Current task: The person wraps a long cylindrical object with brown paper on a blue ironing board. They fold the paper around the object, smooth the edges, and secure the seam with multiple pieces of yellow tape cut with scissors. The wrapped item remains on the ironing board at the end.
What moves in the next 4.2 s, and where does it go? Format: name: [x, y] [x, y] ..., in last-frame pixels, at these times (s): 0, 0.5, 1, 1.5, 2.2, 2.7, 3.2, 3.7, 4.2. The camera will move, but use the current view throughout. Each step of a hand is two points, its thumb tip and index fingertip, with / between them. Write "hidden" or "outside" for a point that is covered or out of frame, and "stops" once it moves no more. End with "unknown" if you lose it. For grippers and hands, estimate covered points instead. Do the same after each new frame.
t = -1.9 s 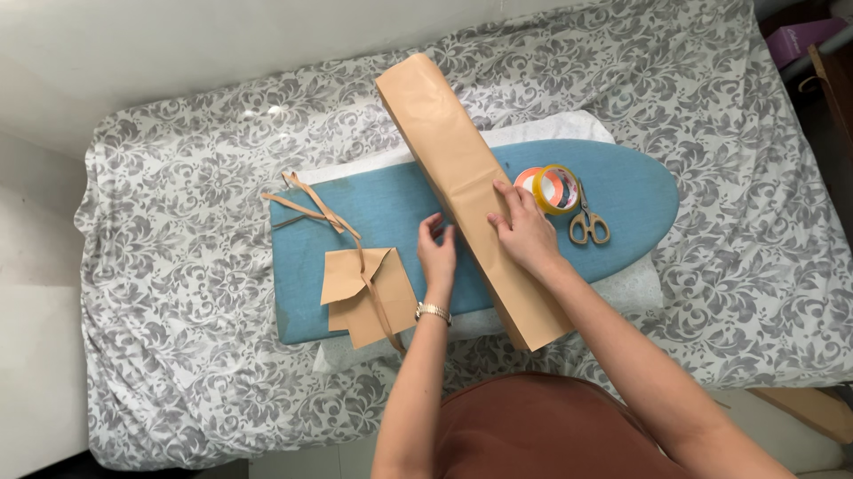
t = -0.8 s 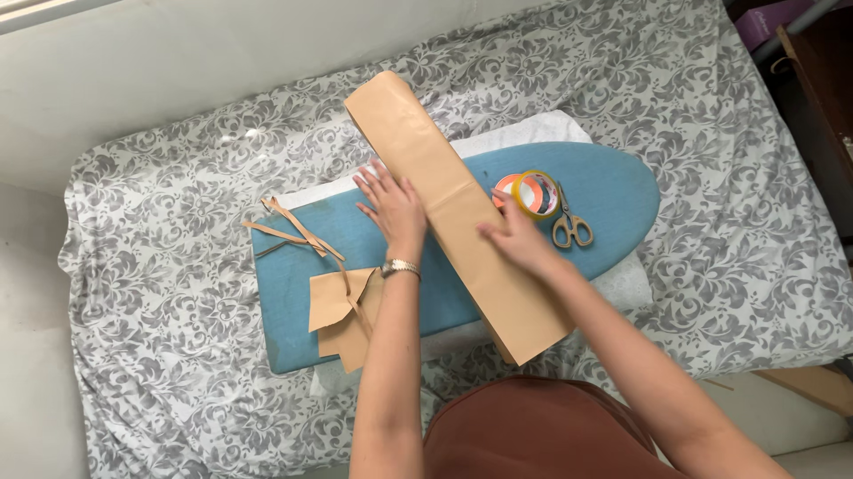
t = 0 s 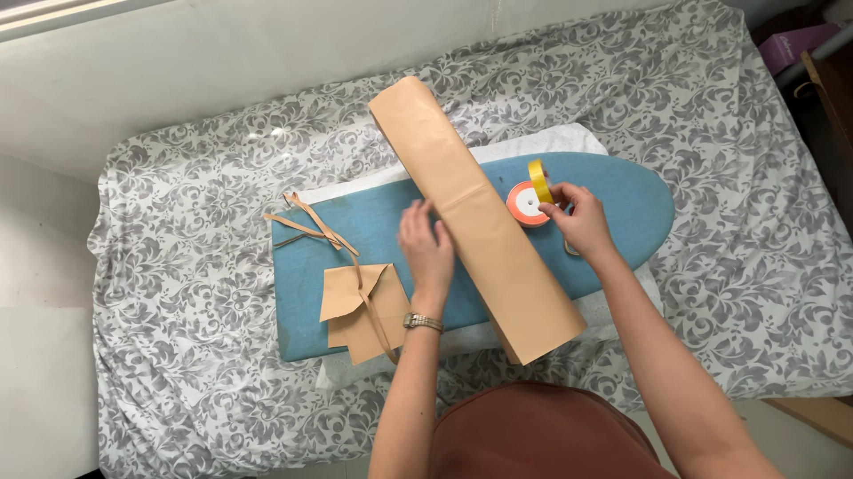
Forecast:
yellow tape roll: [540, 184] [506, 208] [486, 221] [475, 226] [478, 242] [476, 219] [488, 195] [477, 219] [459, 224]
scissors with tan handles: [572, 242] [572, 242] [572, 242] [572, 242] [572, 242] [574, 237] [578, 224] [546, 175] [544, 179]
left hand: [439, 222]/[428, 202] [495, 198]/[484, 181] [461, 187]/[464, 193] [454, 191]/[454, 195] [439, 180]/[446, 175] [444, 173]/[452, 153] [451, 149]/[454, 115] [460, 158]/[464, 147] [437, 126]/[451, 135]
right hand: [542, 208]/[547, 197] [511, 224]/[505, 218] [488, 237]/[488, 234] [475, 240]/[474, 239] [463, 221]/[468, 230] [552, 204]/[558, 206] [581, 237]/[587, 220] [551, 174]/[553, 133] [531, 196]/[527, 153]

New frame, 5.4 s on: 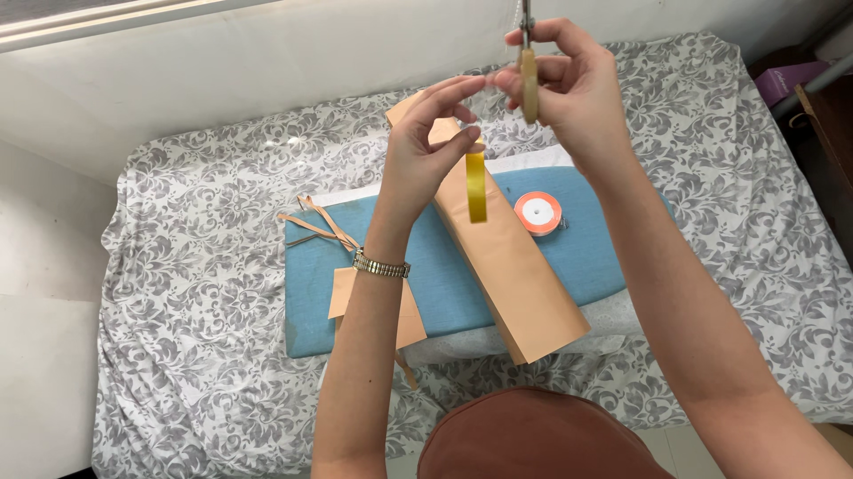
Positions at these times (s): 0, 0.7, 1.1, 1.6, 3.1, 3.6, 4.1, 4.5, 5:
yellow tape roll: [476, 185] [451, 179] [458, 180] [456, 184] [568, 208] [582, 217] stops
scissors with tan handles: [528, 64] [517, 134] [515, 132] [550, 143] hidden [587, 235] stops
small piece of clear tape: hidden hidden hidden [460, 76] [501, 154] [483, 169] [475, 188] [460, 201] [461, 206]
left hand: [479, 131]/[482, 82] [455, 133]/[457, 71] [462, 133]/[469, 73] [461, 146]/[459, 76] [505, 190]/[505, 152] [482, 201]/[479, 171] [478, 219]/[471, 185] [464, 200]/[441, 182] [450, 202]/[408, 182]
right hand: [503, 80]/[516, 40] [529, 162]/[506, 136] [525, 164]/[501, 135] [541, 161]/[530, 136] [553, 226]/[563, 217] [535, 193]/[536, 194] [484, 190]/[483, 181] [468, 199]/[473, 176] [474, 196]/[476, 168]

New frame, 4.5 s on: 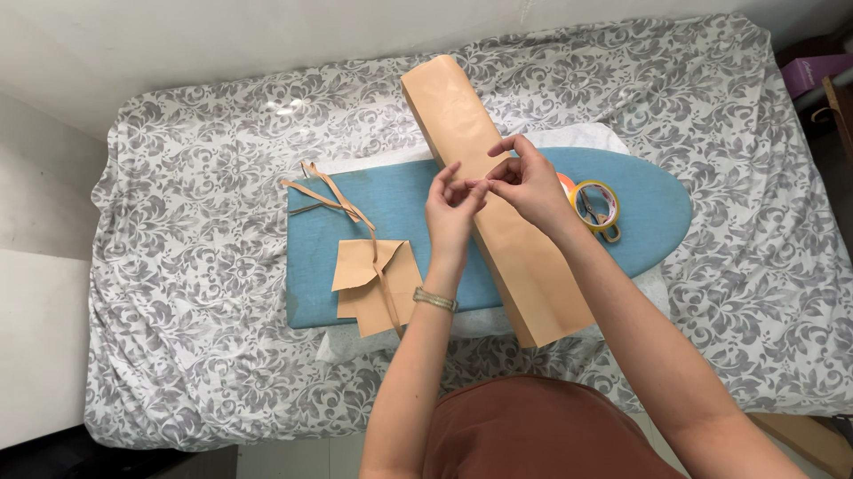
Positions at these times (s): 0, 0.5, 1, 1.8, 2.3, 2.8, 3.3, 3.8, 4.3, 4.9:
left hand: [485, 183]/[460, 162] [469, 184]/[424, 160] [485, 186]/[482, 185] [468, 198]/[460, 194] [475, 201]/[474, 195] [493, 200]/[491, 198] [481, 227]/[455, 191] [484, 232]/[454, 198] [484, 255]/[462, 202] [455, 220]/[442, 205]
right hand: [489, 182]/[495, 157] [496, 180]/[500, 150] [499, 184]/[500, 158] [514, 207]/[516, 200] [511, 213]/[513, 196] [519, 213]/[517, 208] [504, 237]/[499, 231] [506, 238]/[500, 234] [498, 259]/[497, 247] [490, 259]/[495, 252]

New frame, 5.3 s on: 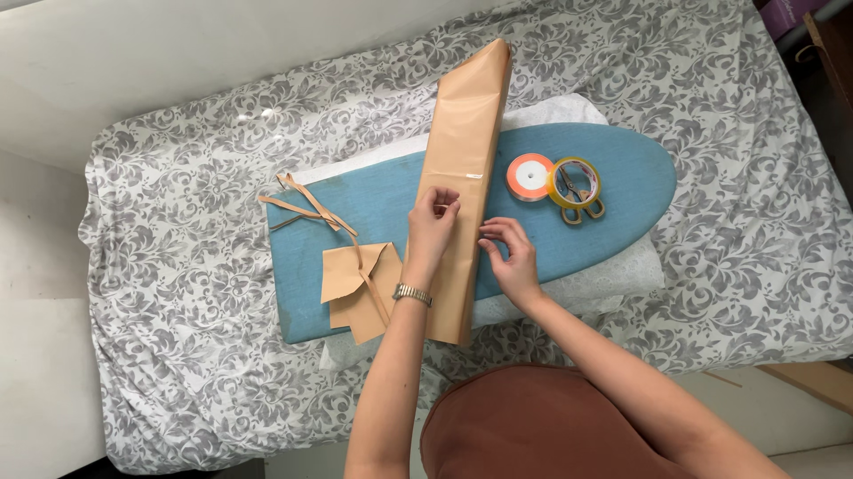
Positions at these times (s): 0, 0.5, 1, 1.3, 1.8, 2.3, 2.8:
left hand: [457, 201]/[454, 196] [469, 201]/[463, 197] [483, 197]/[467, 195] [483, 200]/[470, 196] [481, 201]/[469, 198] [468, 192]/[465, 193] [468, 195]/[457, 190]
right hand: [479, 243]/[483, 231] [474, 235]/[481, 225] [476, 237]/[481, 226] [477, 238]/[481, 227] [491, 197]/[486, 200] [485, 199]/[480, 200] [483, 200]/[480, 201]

